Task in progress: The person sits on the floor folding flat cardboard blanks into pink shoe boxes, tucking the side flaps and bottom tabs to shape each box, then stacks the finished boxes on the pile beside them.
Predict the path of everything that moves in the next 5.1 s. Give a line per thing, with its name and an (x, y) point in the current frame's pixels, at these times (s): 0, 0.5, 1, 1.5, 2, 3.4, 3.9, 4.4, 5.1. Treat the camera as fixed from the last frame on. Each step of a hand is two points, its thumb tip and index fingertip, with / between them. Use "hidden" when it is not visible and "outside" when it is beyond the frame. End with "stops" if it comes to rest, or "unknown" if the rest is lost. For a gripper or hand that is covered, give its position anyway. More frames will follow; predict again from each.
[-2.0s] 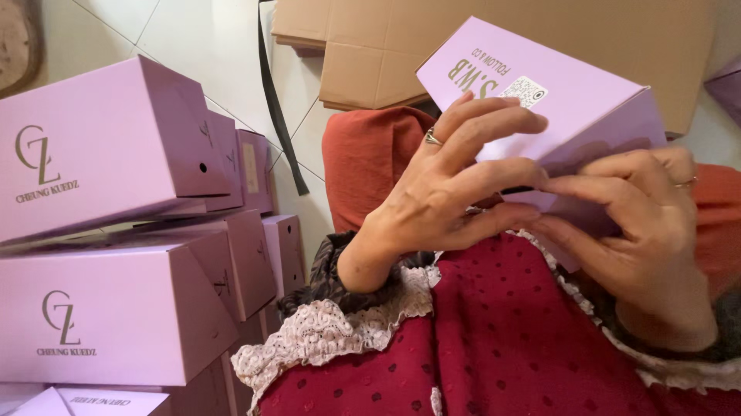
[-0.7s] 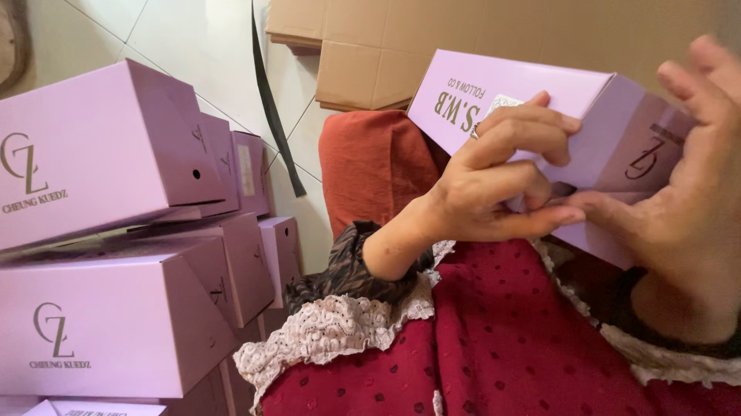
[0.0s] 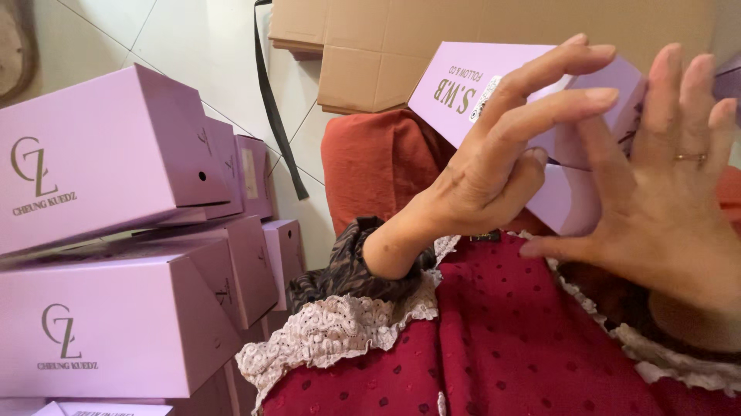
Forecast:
pink shoe box: (533, 121) (600, 52) (564, 50) (609, 118) (574, 74) hidden hidden hidden hidden
brown and pink cardboard box blank: (515, 21) (515, 21) (515, 21) (515, 21) (515, 21) (515, 21) (515, 21) (515, 21) (557, 16)
left hand: (531, 154)/(580, 97) (420, 49)/(386, 9) (439, 76)/(427, 42) (488, 173)/(472, 89) (432, 93)/(439, 53) (434, 74)/(442, 61) (433, 73)/(441, 59) (431, 76)/(436, 63) (489, 106)/(496, 87)
right hand: (532, 236)/(597, 87) (715, 69)/(722, 42) (656, 56)/(639, 40) (714, 54)/(690, 25) (718, 55)/(665, 32) unknown

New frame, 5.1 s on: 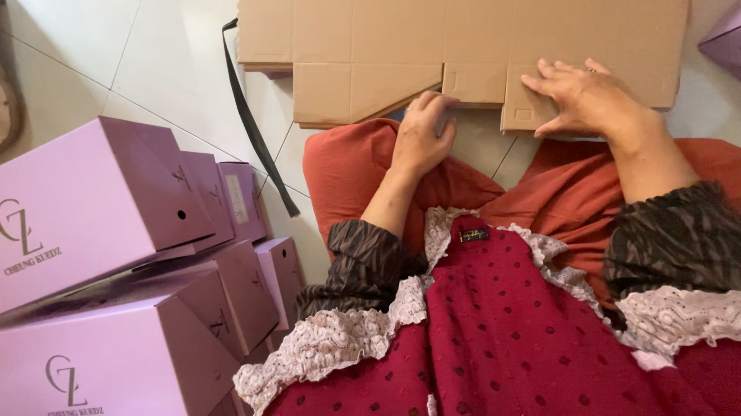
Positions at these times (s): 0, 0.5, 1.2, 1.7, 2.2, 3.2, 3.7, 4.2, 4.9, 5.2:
brown and pink cardboard box blank: (486, 44) (486, 28) (491, 20) (494, 2) outside (483, 4) (485, 3) outside outside (523, 17)
left hand: (449, 121)/(453, 103) (463, 120)/(466, 105) (437, 91)/(456, 60) (460, 40)/(457, 30) (469, 27)/outside (370, 90)/(390, 17) (402, 22)/(403, 25) outside (412, 37)/(366, 8) (412, 34)/(418, 25)
right hand: (540, 139)/(526, 77) (561, 58)/(563, 55) (561, 23)/(572, 17) (566, 12)/outside (562, 19)/outside (497, 71)/(527, 4) (494, 70)/outside (497, 56)/outside (563, 2)/outside (467, 84)/(470, 65)

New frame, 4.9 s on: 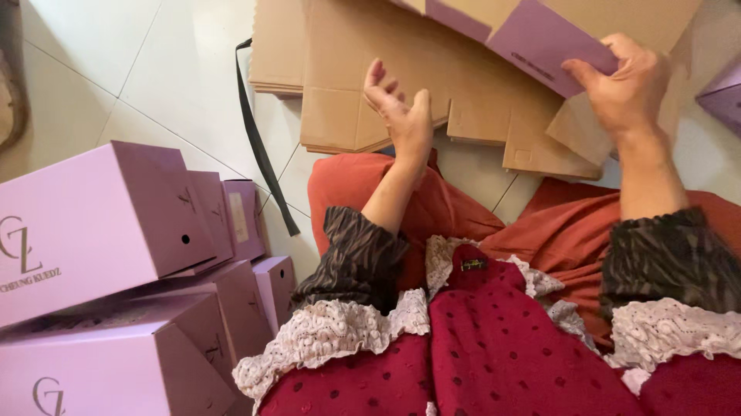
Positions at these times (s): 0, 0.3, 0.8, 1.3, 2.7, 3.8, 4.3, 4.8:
brown and pink cardboard box blank: (567, 29) (530, 81) (523, 93) (494, 93) (513, 93) (511, 101) (508, 98) (509, 94)
left hand: (423, 90)/(379, 61) (423, 87)/(428, 75) (414, 101)/(404, 91) (416, 110)/(383, 87) (434, 105)/(387, 49) (372, 102)/(373, 34) (469, 199)/(485, 146) (479, 143)/(461, 142)
right hand: (569, 70)/(584, 62) (475, 144)/(478, 124) (661, 60)/(677, 49) (543, 119)/(541, 103) (621, 38)/(611, 14) (683, 58)/(666, 62) (538, 208)/(533, 124) (586, 140)/(606, 130)

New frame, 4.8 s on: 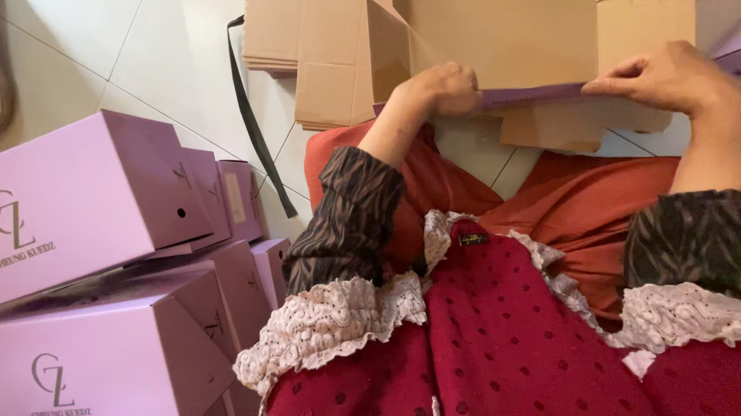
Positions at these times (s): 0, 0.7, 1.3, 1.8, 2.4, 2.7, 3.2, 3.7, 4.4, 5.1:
brown and pink cardboard box blank: (509, 49) (515, 35) (495, 43) (434, 48) (412, 68) (415, 72) (409, 78) (430, 74) (452, 65) (451, 61)
left hand: (480, 100)/(462, 101) (486, 77)/(468, 51) (414, 60)/(420, 66) (491, 139)/(479, 114) (464, 151)/(444, 159) (455, 162)/(443, 171) (456, 153)/(442, 168) (468, 135)/(459, 137) (480, 117)/(473, 115) (495, 101)/(478, 109)
right hand: (588, 95)/(609, 86) (583, 51)/(608, 37) (566, 114)/(567, 101) (510, 157)/(496, 127) (526, 109)/(514, 100) (529, 109)/(523, 102) (528, 115)/(518, 112) (492, 130)/(500, 114) (496, 128)/(493, 135) (502, 127)/(496, 132)

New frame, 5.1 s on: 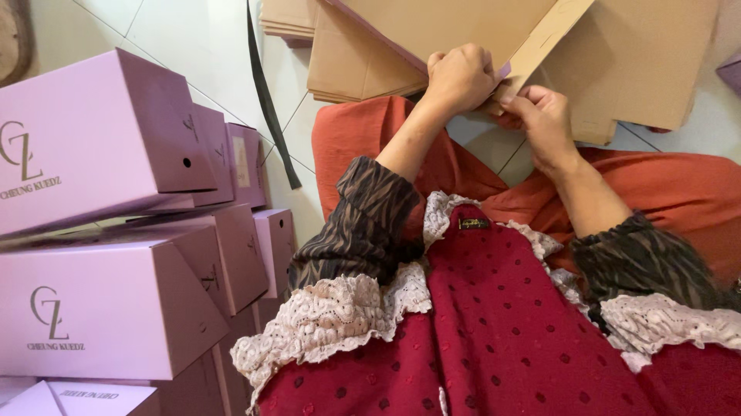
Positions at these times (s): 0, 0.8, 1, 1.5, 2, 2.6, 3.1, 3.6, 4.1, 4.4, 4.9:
brown and pink cardboard box blank: (463, 25) (462, 30) (463, 32) (463, 30) (461, 30) (461, 33) (462, 36) (451, 33) (417, 32) (409, 31) (422, 32)
left hand: (504, 71)/(486, 80) (491, 69)/(488, 72) (489, 67)/(485, 70) (488, 65)/(486, 69) (493, 64)/(486, 72) (491, 74)/(491, 78) (481, 77)/(487, 77) (471, 104)/(467, 80) (448, 113)/(449, 99) (437, 107)/(444, 97) (442, 104)/(440, 96)
right hand: (508, 98)/(502, 103) (506, 95)/(501, 94) (499, 93)/(494, 95) (501, 96)/(494, 97) (501, 97)/(497, 92) (496, 99)/(496, 96) (488, 100)/(488, 99) (515, 55)/(534, 53) (467, 99)/(462, 98) (456, 101)/(452, 95) (459, 91)/(461, 83)

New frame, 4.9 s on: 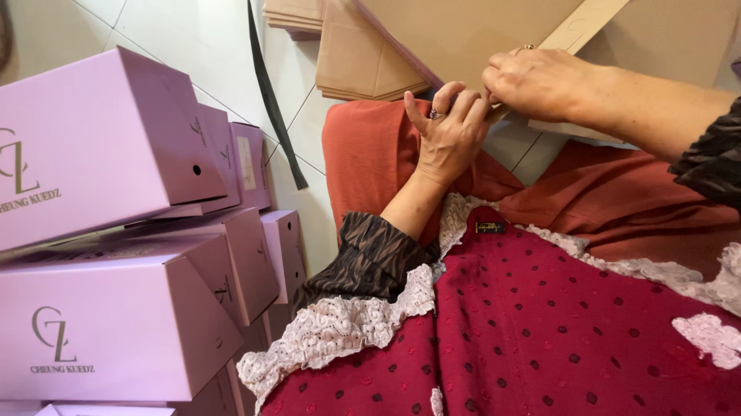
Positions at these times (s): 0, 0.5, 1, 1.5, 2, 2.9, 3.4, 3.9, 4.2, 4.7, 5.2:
brown and pink cardboard box blank: (463, 32) (462, 33) (464, 33) (472, 25) (512, 18) (509, 16) (502, 16) (598, 22) (602, 21) (589, 39) (607, 41)
left hand: (483, 110)/(482, 101) (483, 108)/(480, 109) (481, 106)/(484, 100) (489, 109)/(491, 99) (491, 116)/(493, 107) (499, 113)/(493, 105) (528, 111)/(522, 104) (425, 102)/(405, 36) (438, 99)/(447, 32) (514, 96)/(517, 35) (504, 84)/(515, 75)
right hand: (500, 96)/(501, 86) (490, 90)/(497, 82) (508, 98)/(503, 89) (529, 97)/(507, 83) (606, 53)/(594, 48) (545, 56)/(567, 2) (550, 86)/(588, 33) (734, 29)/outside (497, 112)/(511, 81) (617, 113)/(619, 113) (612, 116)/(652, 102)

